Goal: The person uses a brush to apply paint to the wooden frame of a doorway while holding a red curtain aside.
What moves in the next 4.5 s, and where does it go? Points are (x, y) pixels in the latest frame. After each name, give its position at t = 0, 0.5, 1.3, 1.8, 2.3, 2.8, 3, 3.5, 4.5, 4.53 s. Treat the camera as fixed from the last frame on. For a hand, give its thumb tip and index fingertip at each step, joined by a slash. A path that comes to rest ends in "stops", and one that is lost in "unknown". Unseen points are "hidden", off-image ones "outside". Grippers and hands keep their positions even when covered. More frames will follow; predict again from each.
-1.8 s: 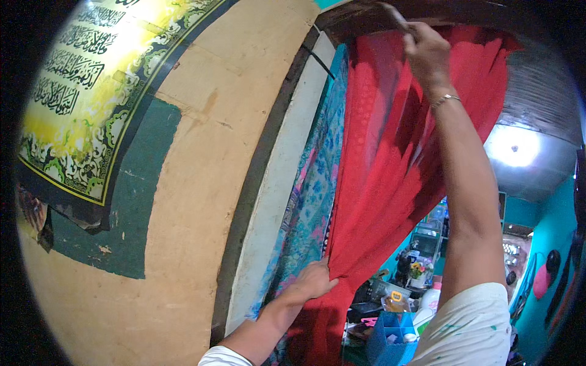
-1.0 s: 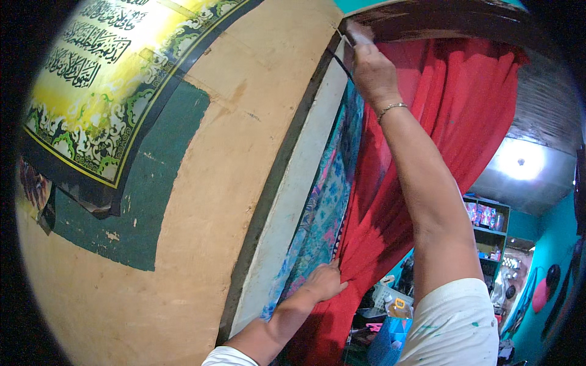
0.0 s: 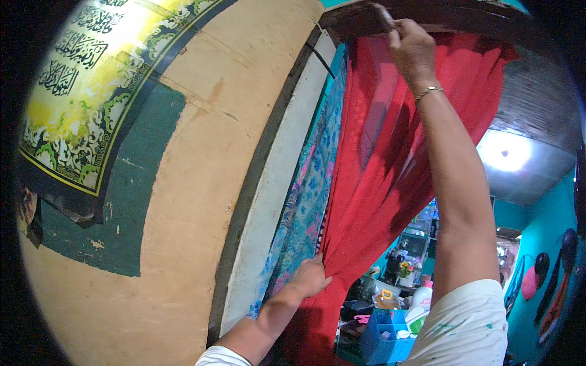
paintbrush: (385, 16) (459, 19) (354, 28) (474, 35) (433, 25) (409, 30) (473, 43) (407, 38) (427, 35) (424, 35)
red curtain: (389, 165) (393, 163) (382, 170) (390, 160) (383, 160) (380, 165) (383, 160) (370, 168) (368, 165) (366, 165)
right hand: (392, 29)/(394, 23) (460, 42)/(464, 36) (361, 39)/(365, 35) (468, 53)/(475, 49) (420, 34)/(428, 35) (408, 40)/(413, 37) (466, 52)/(470, 49) (405, 36)/(410, 33) (433, 39)/(432, 37) (430, 39)/(430, 37)

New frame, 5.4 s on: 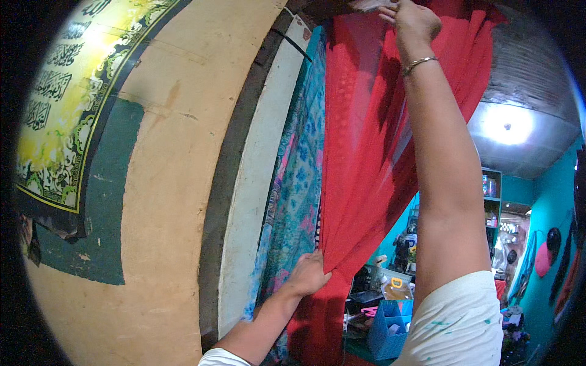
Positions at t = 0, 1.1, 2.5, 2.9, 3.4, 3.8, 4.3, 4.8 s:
paintbrush: (372, 5) (401, 2) (316, 10) (307, 17) (308, 24) (311, 20) (306, 14) (306, 9)
red curtain: (375, 146) (362, 144) (361, 154) (359, 153) (361, 156) (362, 155) stops
right hand: (403, 1)/(394, 3) (407, 9)/(410, 9) (331, 20)/(327, 12) (326, 26)/(323, 17) (328, 31)/(321, 23) (330, 22)/(326, 16) (327, 17)/(321, 11) (328, 14)/(323, 10)

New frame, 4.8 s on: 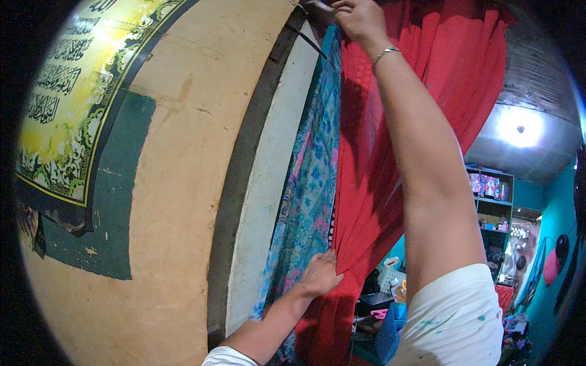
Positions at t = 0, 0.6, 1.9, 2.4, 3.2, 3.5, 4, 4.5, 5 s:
paintbrush: (320, 6) (310, 12) (320, 2) (324, 6) (333, 18) (311, 34) (314, 31) (336, 9) (317, 11)
right hand: (342, 12)/(336, 7) (327, 18)/(325, 13) outside (344, 4)/(339, 5) (349, 22)/(346, 16) (329, 41)/(329, 33) (329, 42)/(328, 33) (352, 20)/(347, 14) (339, 13)/(335, 9)

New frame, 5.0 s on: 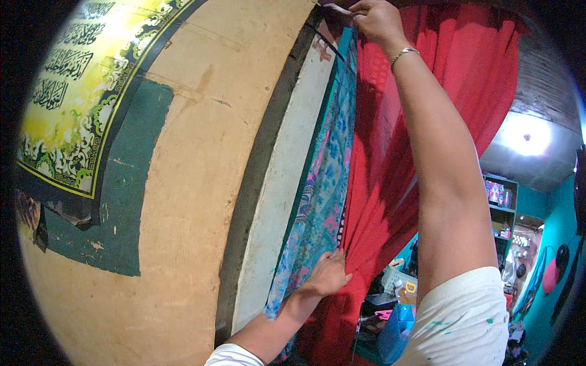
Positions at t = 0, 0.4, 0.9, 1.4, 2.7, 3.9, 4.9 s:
paintbrush: (337, 10) outside (327, 6) outside hidden outside hidden
red curtain: (389, 156) (386, 153) (385, 152) (402, 151) (415, 139) (414, 144) (418, 137)
right hand: (359, 13)/(354, 9) outside (341, 6)/(341, 2) outside unknown

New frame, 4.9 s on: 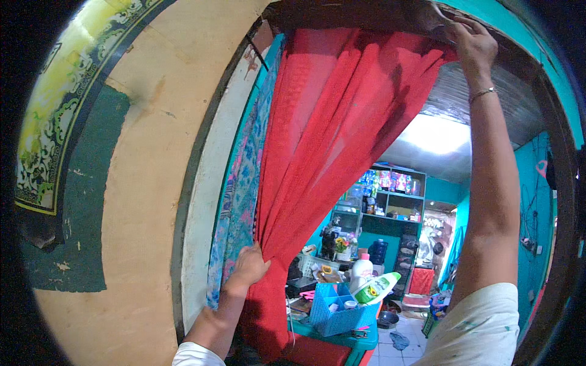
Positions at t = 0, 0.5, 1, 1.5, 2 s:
paintbrush: (435, 16) (534, 69) (468, 25) (452, 121) (441, 284)
red curtain: (325, 137) (324, 139) (321, 132) (301, 149) (277, 214)
right hand: (456, 23)/(459, 20) (536, 70)/(539, 70) (471, 39)/(475, 29) (495, 171)/(494, 155) (470, 293)/(473, 287)

